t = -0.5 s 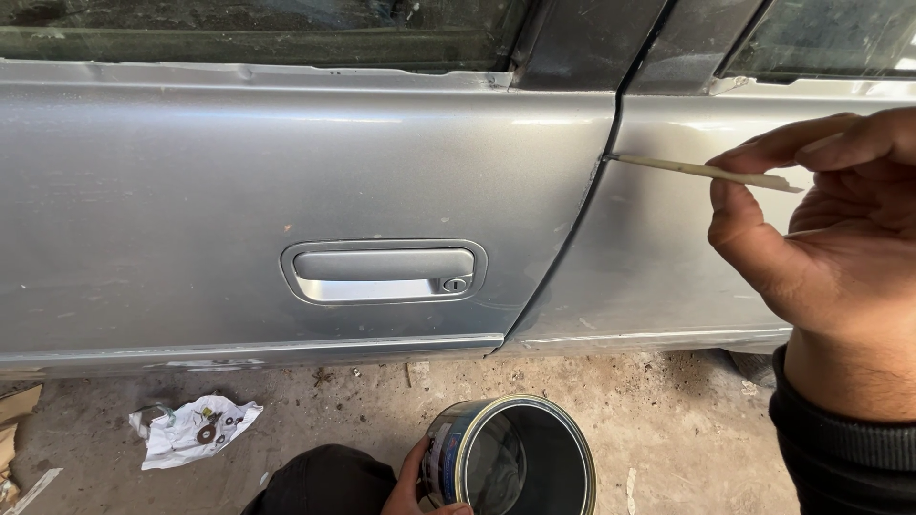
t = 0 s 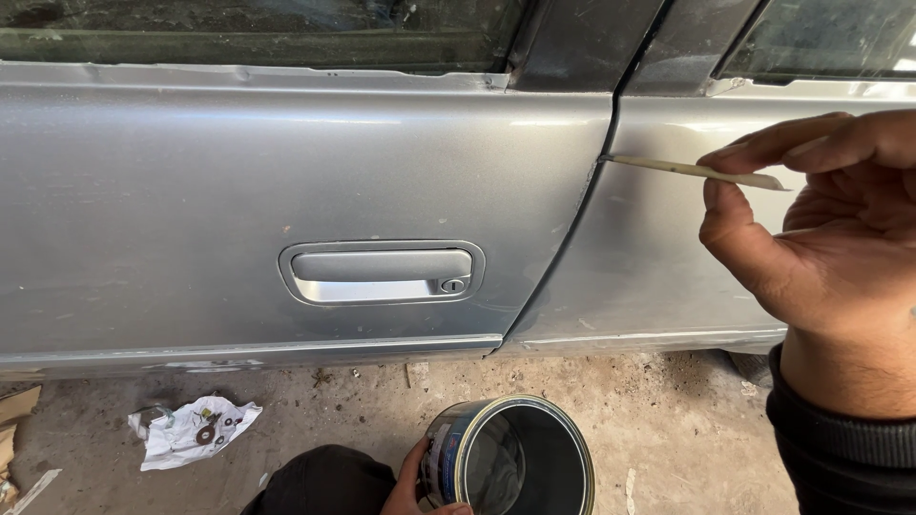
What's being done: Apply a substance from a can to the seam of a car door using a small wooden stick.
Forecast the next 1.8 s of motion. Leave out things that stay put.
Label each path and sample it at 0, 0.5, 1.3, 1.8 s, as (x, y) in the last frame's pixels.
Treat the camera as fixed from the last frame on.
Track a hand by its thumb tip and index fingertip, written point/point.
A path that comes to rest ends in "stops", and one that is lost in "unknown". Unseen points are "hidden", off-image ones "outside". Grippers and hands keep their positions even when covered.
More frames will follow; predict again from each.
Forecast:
small wooden stick: (694, 170) (696, 171) (699, 173) (796, 211)
left hand: (465, 501)/(426, 433) (465, 503)/(426, 433) (464, 502)/(426, 434) (439, 495)/(420, 444)
right hand: (720, 185)/(794, 151) (719, 190)/(798, 157) (722, 196)/(799, 168) (828, 257)/(827, 253)

